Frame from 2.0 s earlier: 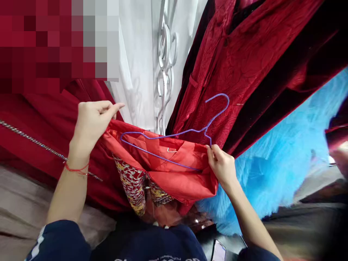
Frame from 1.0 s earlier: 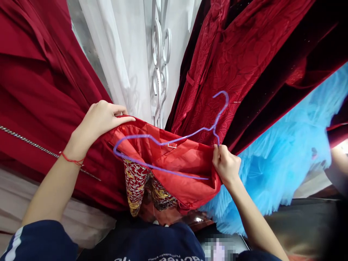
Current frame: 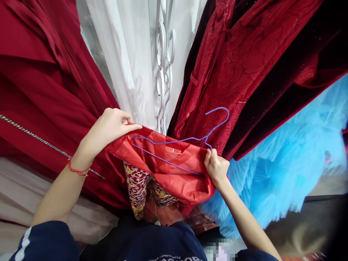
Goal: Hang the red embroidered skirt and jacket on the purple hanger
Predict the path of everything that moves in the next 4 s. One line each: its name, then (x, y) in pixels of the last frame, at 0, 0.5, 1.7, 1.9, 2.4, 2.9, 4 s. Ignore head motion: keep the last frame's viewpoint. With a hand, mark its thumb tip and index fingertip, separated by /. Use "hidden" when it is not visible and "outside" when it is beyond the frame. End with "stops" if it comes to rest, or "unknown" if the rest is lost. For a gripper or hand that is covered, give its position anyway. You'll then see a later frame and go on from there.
red embroidered skirt: (162, 174) (171, 179) (171, 180) (174, 181) (167, 173) (159, 166) (160, 163)
purple wire hanger: (188, 145) (188, 147) (200, 137) (199, 138) (188, 112) (163, 107) (163, 105)
left hand: (140, 125)/(129, 130) (147, 141)/(138, 150) (152, 134)/(145, 133) (161, 145)/(150, 146) (152, 122)/(137, 130) (131, 120)/(118, 130) (134, 122)/(123, 132)
right hand: (209, 150)/(209, 156) (203, 150)/(205, 155) (218, 140)/(219, 150) (212, 141)/(214, 150) (201, 115)/(203, 123) (176, 109)/(180, 115) (163, 129)/(168, 130)

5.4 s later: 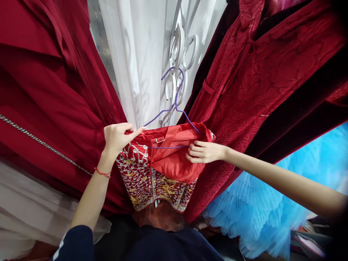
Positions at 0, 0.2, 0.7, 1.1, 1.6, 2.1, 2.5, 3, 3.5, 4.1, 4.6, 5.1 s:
red embroidered skirt: (162, 170) (161, 170) (162, 169) (161, 172) (160, 172) (164, 171) (162, 170) (160, 171) (162, 168) (164, 168) (166, 162) (160, 165)
left hand: (141, 127)/(129, 136) (140, 126)/(129, 135) (138, 131)/(136, 131) (133, 148)/(137, 145) (131, 144)/(128, 144) (145, 138)/(141, 140) (138, 144)/(138, 144) (149, 167)/(143, 162) (149, 165)/(140, 165) (146, 167)/(146, 167) (145, 172)/(147, 172) (146, 170)/(145, 175)
right hand: (192, 155)/(187, 158) (183, 165)/(181, 167) (165, 125)/(165, 128) (157, 145)/(160, 140) (156, 143)/(155, 143) (157, 146)/(158, 145) (157, 144)/(158, 143) (157, 140)/(156, 142) (162, 140)/(155, 138) (164, 138)/(158, 131) (140, 167)/(144, 166) (172, 172)/(180, 167)

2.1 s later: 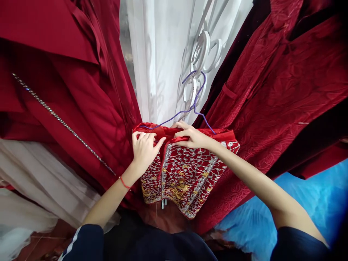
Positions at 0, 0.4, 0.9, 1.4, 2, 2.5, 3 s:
red embroidered skirt: (179, 170) (178, 169) (174, 170) (176, 167) (177, 168) (179, 163) (173, 165)
left hand: (161, 137)/(157, 138) (155, 142)/(155, 142) (163, 166)/(157, 160) (162, 165)/(153, 164) (159, 166)/(158, 166) (157, 171)/(159, 171) (159, 169)/(158, 174)
right hand: (173, 145)/(174, 144) (173, 143)/(173, 143) (174, 139)/(172, 141) (178, 140)/(171, 138) (181, 138)/(175, 131) (155, 164)/(158, 165) (186, 173)/(194, 168)

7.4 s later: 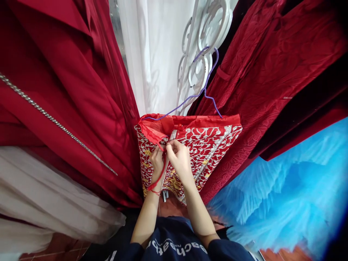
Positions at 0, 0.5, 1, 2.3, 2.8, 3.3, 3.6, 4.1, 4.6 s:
red embroidered skirt: (182, 155) (183, 155) (183, 153) (186, 147) (192, 144) (196, 148) (194, 150) (198, 153) (196, 154)
right hand: (167, 144)/(166, 149) (170, 135)/(169, 142) (170, 124)/(167, 132) (176, 136)/(176, 137) (172, 139)/(173, 138) (188, 132)/(183, 137) (171, 114)/(167, 123) (194, 125)/(189, 132) (190, 136)/(183, 130)

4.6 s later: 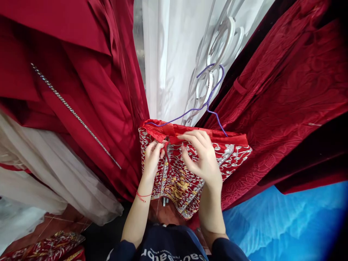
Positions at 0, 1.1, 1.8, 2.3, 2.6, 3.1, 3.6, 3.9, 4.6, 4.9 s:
left hand: (164, 143)/(165, 144) (164, 143)/(162, 153) (156, 139)/(160, 146) (165, 147)/(164, 148) (161, 140)/(161, 141) (159, 125)/(160, 125) (158, 129)/(159, 129) (172, 131)/(172, 131) (150, 123)/(150, 117) (152, 117)/(152, 117)
right hand: (182, 148)/(177, 141) (166, 151)/(164, 147) (180, 165)/(181, 167) (167, 144)/(165, 137) (171, 140)/(169, 141) (185, 126)/(181, 128) (189, 137)/(187, 140) (176, 141)/(176, 143) (244, 140)/(250, 137) (251, 145)/(248, 148)

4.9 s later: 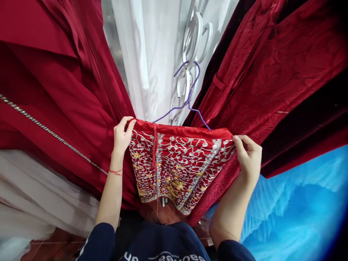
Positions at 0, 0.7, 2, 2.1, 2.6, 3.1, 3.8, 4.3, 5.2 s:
left hand: (135, 120)/(135, 120) (138, 131)/(130, 125) (156, 134)/(154, 134) (151, 133)/(152, 135) (148, 138)/(152, 140) (140, 146)/(146, 146) (164, 150)/(162, 146) (155, 136)/(156, 139) (143, 132)/(144, 132)
right hand: (233, 138)/(231, 141) (244, 135)/(230, 140) (156, 140)/(156, 142) (160, 139)/(159, 142) (166, 134)/(167, 142) (163, 149)/(161, 151) (160, 144)/(155, 144) (161, 135)/(160, 134) (174, 127)/(173, 126)

